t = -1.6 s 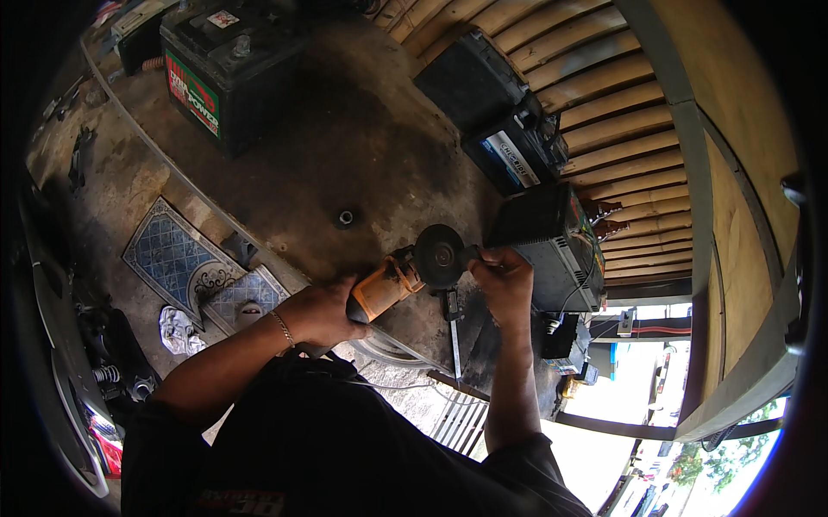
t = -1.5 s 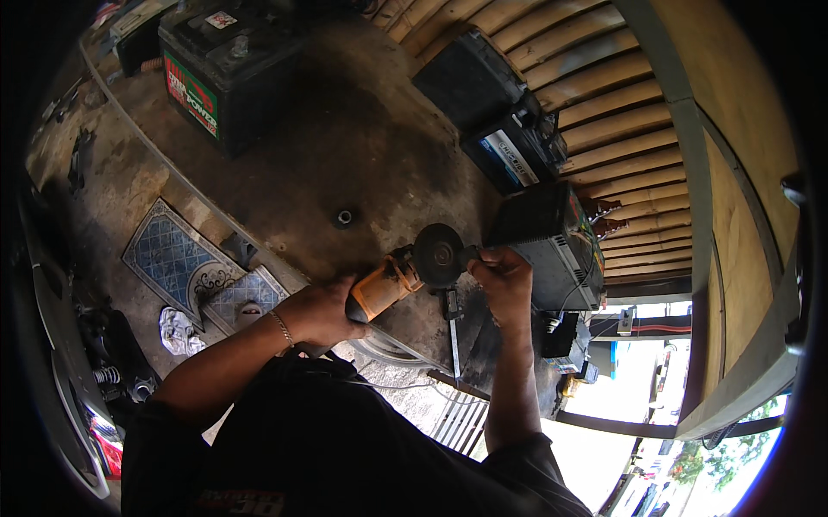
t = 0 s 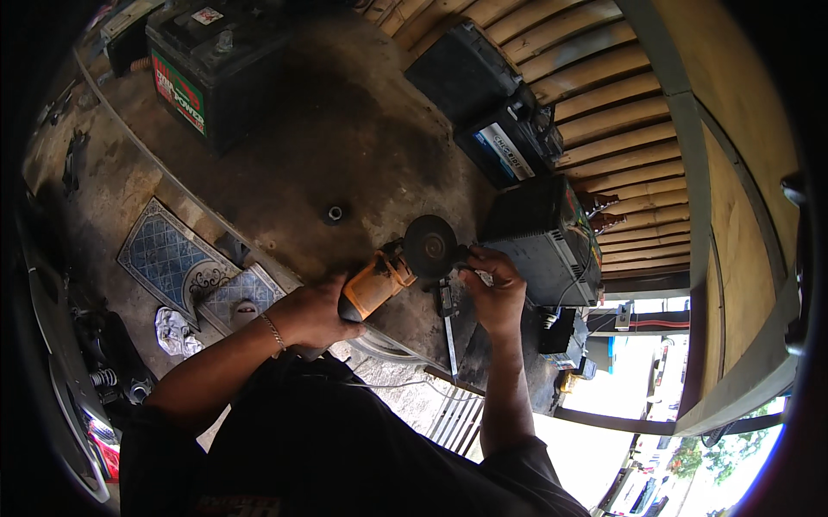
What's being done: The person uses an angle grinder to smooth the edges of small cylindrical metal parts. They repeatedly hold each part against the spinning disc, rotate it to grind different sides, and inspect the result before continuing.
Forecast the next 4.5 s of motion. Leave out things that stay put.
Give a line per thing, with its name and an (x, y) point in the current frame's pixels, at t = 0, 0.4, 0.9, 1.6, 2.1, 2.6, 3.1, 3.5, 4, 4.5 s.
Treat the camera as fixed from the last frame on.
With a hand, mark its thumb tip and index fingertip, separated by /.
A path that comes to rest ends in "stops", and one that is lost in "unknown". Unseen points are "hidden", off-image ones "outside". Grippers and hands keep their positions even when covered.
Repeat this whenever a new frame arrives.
small black cylindrical part: (462, 256) (463, 257) (502, 275) (477, 258) (463, 247) stops
left hand: (359, 332)/(337, 273) (360, 335)/(339, 276) (357, 332)/(335, 273) (359, 331)/(339, 273) (361, 331)/(342, 278) (362, 332)/(342, 276) (363, 332)/(346, 283) stops
right hand: (461, 274)/(471, 260) (470, 273)/(472, 251) (517, 284)/(522, 259) (475, 272)/(485, 249) (459, 266)/(469, 246) (462, 265)/(466, 243) (463, 264)/(461, 242) (459, 263)/(457, 245) stops

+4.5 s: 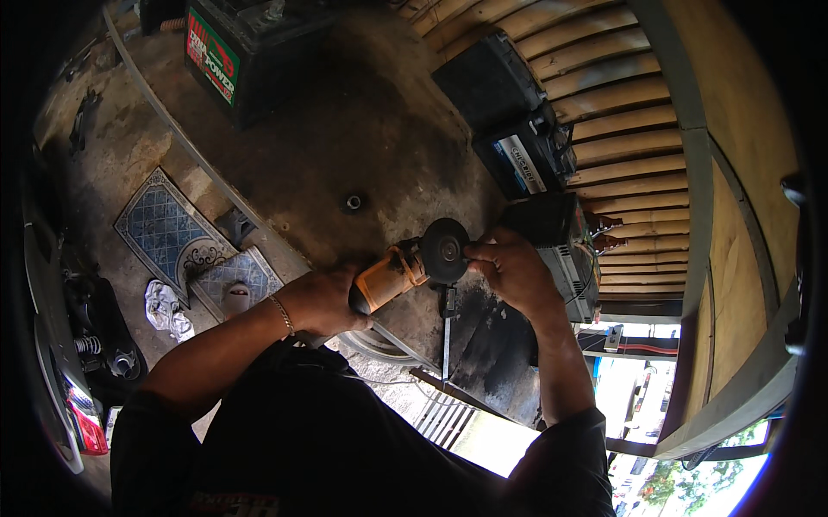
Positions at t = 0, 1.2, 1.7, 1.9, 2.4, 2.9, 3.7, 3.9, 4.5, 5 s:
right hand: (472, 265)/(467, 251) (473, 270)/(487, 246) (469, 271)/(482, 252) (469, 270)/(482, 254) (467, 271)/(482, 257) (472, 278)/(481, 262) (499, 268)/(500, 247) (495, 268)/(498, 247) (470, 273)/(484, 253) (471, 273)/(482, 254)

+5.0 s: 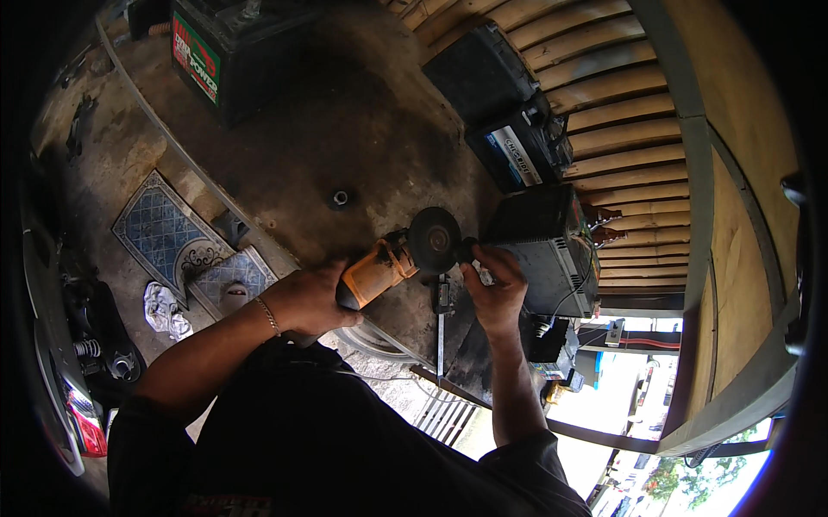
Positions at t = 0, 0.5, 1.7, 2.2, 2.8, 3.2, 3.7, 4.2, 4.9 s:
orange angle grinder: (380, 268) (382, 268) (381, 267) (371, 259) (351, 237) (350, 230) (348, 225) stops
small black cylindrical part: (467, 249) (466, 251) (473, 255) (491, 265) (500, 292) (475, 255) (489, 340) (470, 330) (465, 329)
left hand: (356, 322)/(341, 269) (357, 321)/(342, 269) (357, 321)/(344, 270) (350, 313)/(334, 262) (320, 276)/(310, 214) (318, 268)/(316, 215) (321, 264)/(319, 206) stops
right hand: (464, 268)/(475, 248) (467, 267)/(472, 247) (478, 268)/(479, 245) (503, 277)/(504, 257) (504, 306)/(510, 292) (475, 271)/(487, 251) (489, 342)/(484, 336) (441, 343)/(457, 323) (440, 342)/(456, 320)

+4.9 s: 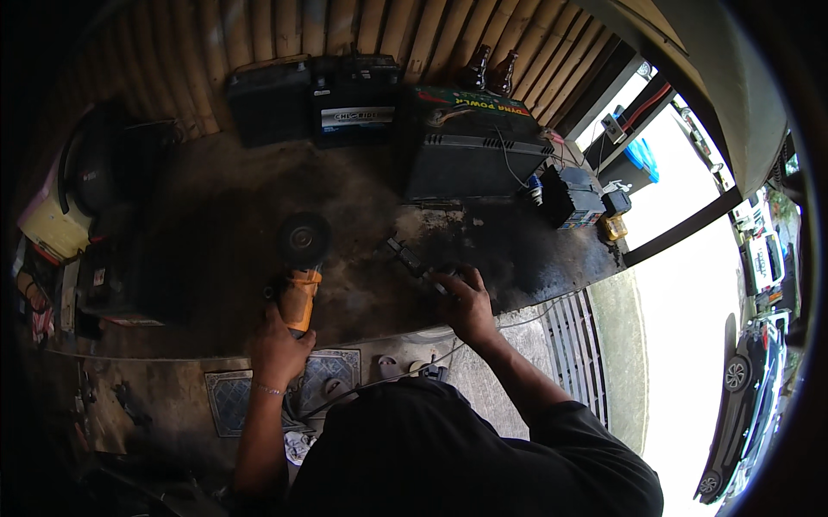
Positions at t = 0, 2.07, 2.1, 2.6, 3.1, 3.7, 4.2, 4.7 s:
orange angle grinder: (299, 296) (315, 294) (316, 295) (314, 289) (316, 286) (319, 284) stops
small black cylindrical part: (452, 273) (372, 219) (371, 220) (353, 224) (346, 228) stops
left hand: (310, 335)/(272, 304) (324, 338)/(290, 312) (323, 338)/(290, 312) (322, 333)/(291, 309) (325, 333)/(296, 310) stops
right hand: (444, 300)/(435, 275) (382, 226)/(372, 201) (381, 227)/(371, 203) (363, 237)/(353, 215) (356, 239)/(345, 219) stops

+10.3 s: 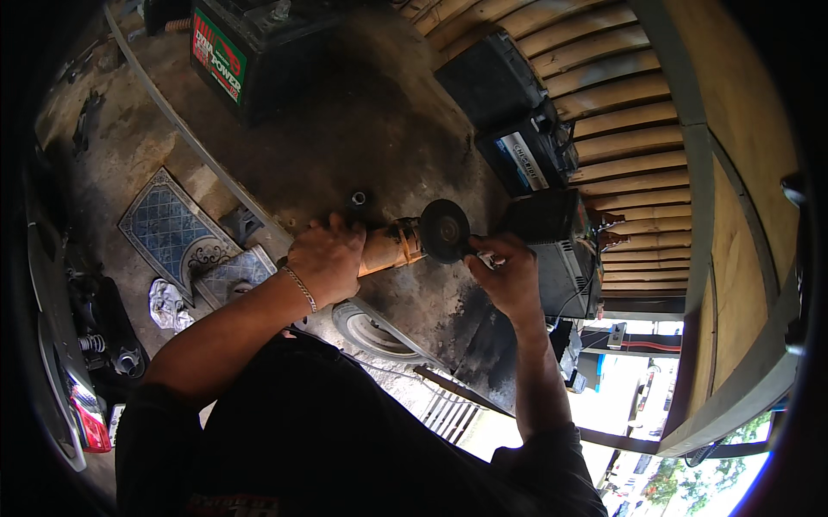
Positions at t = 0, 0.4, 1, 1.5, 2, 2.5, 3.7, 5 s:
orange angle grinder: (392, 246) (392, 247) (394, 247) (390, 240) (377, 237) (376, 236) (372, 238) (387, 239)
small black cylindrical part: (472, 247) (473, 245) (472, 244) (488, 254) (499, 264) (490, 261) (483, 259) (466, 232)
left hand: (348, 280)/(345, 238) (348, 280)/(346, 241) (349, 282)/(347, 241) (347, 280)/(344, 238) (340, 275)/(341, 220) (339, 276)/(341, 222) (338, 275)/(338, 226) (343, 275)/(345, 230)
right hand: (470, 259)/(473, 239) (473, 257)/(472, 239) (471, 258)/(469, 239) (495, 262)/(501, 232) (504, 276)/(507, 250) (497, 276)/(503, 251) (477, 274)/(493, 246) (463, 243)/(476, 227)

